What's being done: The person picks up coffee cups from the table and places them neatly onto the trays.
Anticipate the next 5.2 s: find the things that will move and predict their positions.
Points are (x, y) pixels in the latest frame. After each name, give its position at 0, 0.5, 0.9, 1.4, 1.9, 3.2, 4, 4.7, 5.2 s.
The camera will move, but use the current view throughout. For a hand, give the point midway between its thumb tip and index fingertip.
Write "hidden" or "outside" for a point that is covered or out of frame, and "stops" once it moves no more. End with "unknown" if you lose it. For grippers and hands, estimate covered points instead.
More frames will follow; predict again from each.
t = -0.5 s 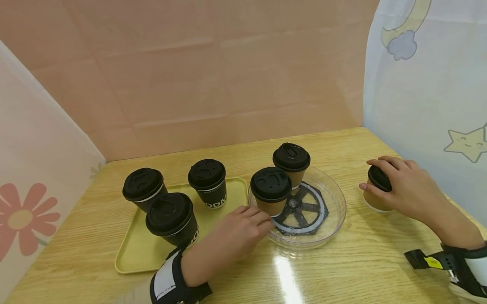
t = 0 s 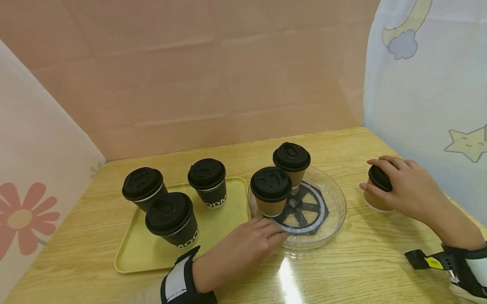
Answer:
brown coffee cup with black lid: (380, 188) (380, 188) (380, 188) (380, 188) (380, 188) (380, 188) (379, 186) (388, 172) (383, 174)
left hand: (285, 242) (275, 239) (266, 235) (262, 229) (256, 223) (269, 233) stops

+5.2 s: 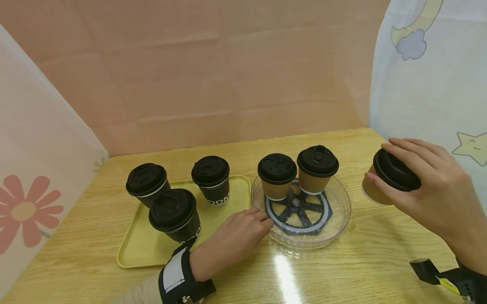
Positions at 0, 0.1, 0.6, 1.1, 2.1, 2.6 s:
brown coffee cup with black lid: (391, 177) (390, 177) (367, 183) (330, 194) (305, 206) hidden
right hand: (384, 164) (383, 165) (358, 173) (319, 188) (292, 202) unknown

